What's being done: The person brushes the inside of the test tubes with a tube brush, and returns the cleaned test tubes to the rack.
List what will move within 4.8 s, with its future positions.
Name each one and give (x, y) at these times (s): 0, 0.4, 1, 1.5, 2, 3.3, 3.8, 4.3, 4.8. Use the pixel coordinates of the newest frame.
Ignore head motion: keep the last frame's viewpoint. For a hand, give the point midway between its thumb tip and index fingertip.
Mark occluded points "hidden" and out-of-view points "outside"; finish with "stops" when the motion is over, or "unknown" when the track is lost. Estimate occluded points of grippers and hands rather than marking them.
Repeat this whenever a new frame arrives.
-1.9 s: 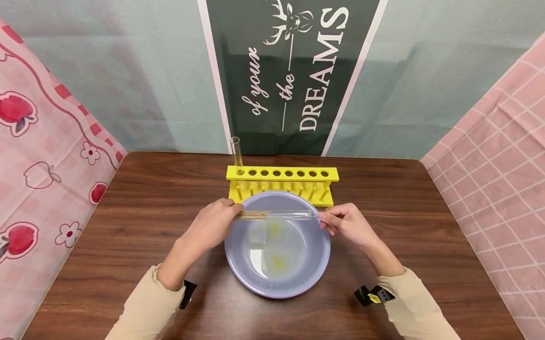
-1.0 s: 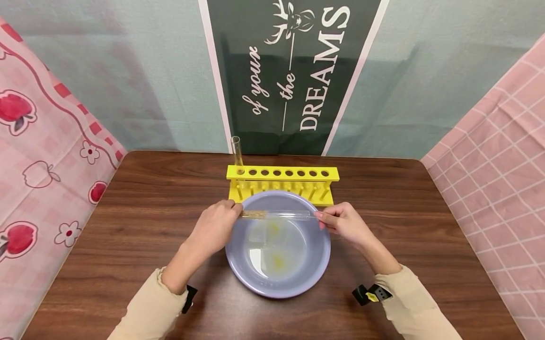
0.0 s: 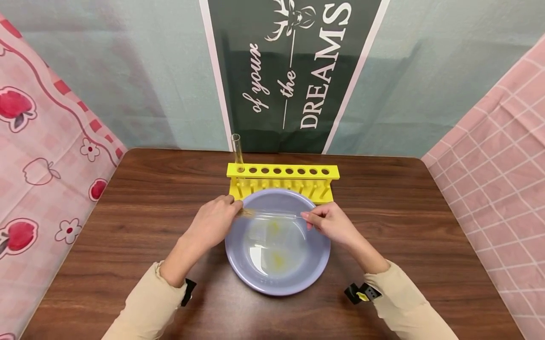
clear glass test tube: (262, 214) (261, 211) (261, 199) (260, 202) (262, 205) stops
wire tube brush with tan bristles: (260, 214) (259, 211) (263, 199) (264, 202) (266, 206) (270, 207) stops
left hand: (240, 212) (237, 210) (238, 198) (234, 206) (237, 209) (239, 210) stops
right hand: (312, 224) (312, 219) (320, 206) (317, 209) (321, 213) (323, 217) (321, 219) (324, 213) (323, 213)

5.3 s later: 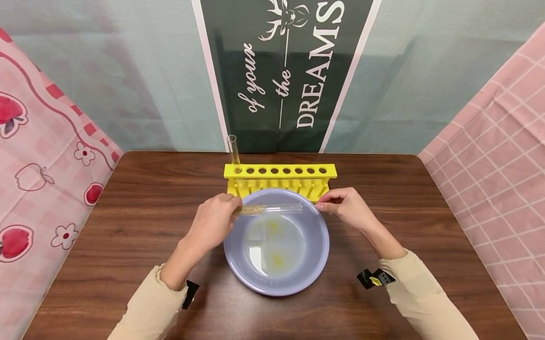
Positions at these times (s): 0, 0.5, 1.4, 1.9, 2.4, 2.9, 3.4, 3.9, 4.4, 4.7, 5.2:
clear glass test tube: (262, 210) (263, 212) (261, 211) (255, 209) (251, 211) (251, 214) (249, 216) stops
wire tube brush with tan bristles: (272, 209) (272, 211) (274, 210) (275, 208) (277, 209) (283, 213) (285, 215) (286, 214) (291, 216) stops
left hand: (239, 215) (240, 215) (238, 213) (234, 215) (232, 216) (232, 217) (231, 219) (231, 219) (232, 219) (231, 219) (228, 219)
right hand: (323, 208) (326, 210) (331, 212) (330, 211) (334, 212) (342, 216) (343, 217) (343, 217) (354, 218) stops

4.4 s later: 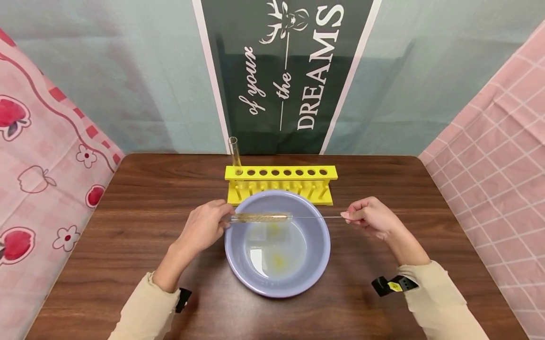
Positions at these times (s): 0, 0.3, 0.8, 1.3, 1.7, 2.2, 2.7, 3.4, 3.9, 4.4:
clear glass test tube: (251, 218) (251, 217) (248, 218) (247, 218) (248, 218) (247, 218) (246, 219) (245, 219) (241, 220) (238, 221)
wire tube brush with tan bristles: (292, 217) (293, 216) (293, 215) (293, 216) (299, 216) (301, 215) (302, 215) (307, 216) (313, 214) (313, 215)
left hand: (234, 221) (233, 221) (229, 221) (227, 222) (228, 222) (228, 222) (228, 224) (227, 223) (223, 225) (220, 227)
right hand: (355, 220) (353, 218) (351, 217) (351, 220) (362, 219) (361, 218) (362, 218) (369, 220) stops

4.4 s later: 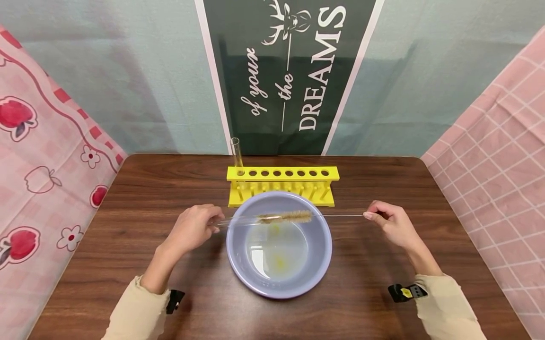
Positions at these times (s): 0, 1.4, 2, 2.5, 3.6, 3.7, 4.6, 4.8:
clear glass test tube: (240, 222) (230, 220) (224, 220) (231, 223) (239, 219) (245, 220) (271, 221) (273, 222)
wire tube brush with tan bristles: (314, 216) (328, 214) (328, 214) (326, 217) (304, 216) (297, 219) (273, 220) (273, 221)
left hand: (222, 227) (209, 225) (206, 226) (213, 226) (221, 224) (224, 223) (246, 227) (247, 227)
right hand: (375, 220) (389, 218) (389, 219) (386, 221) (361, 224) (357, 225) (328, 223) (329, 223)

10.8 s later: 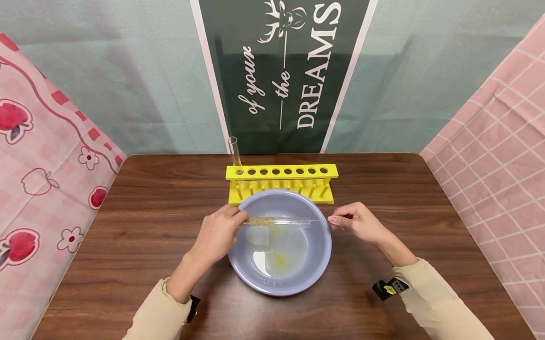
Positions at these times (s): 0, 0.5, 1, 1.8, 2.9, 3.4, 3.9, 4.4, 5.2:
clear glass test tube: (270, 222) (241, 219) (244, 215) (236, 221) (232, 222) (228, 223) (227, 225) (218, 224) (225, 223)
wire tube brush with tan bristles: (279, 221) (297, 218) (299, 215) (298, 215) (302, 218) (310, 217) (312, 216) (324, 216) (322, 217)
left hand: (242, 223) (218, 221) (219, 215) (216, 225) (209, 225) (208, 227) (206, 231) (197, 230) (206, 229)
right hand: (339, 225) (357, 224) (362, 221) (357, 218) (364, 222) (371, 220) (372, 221) (387, 222) (387, 224)

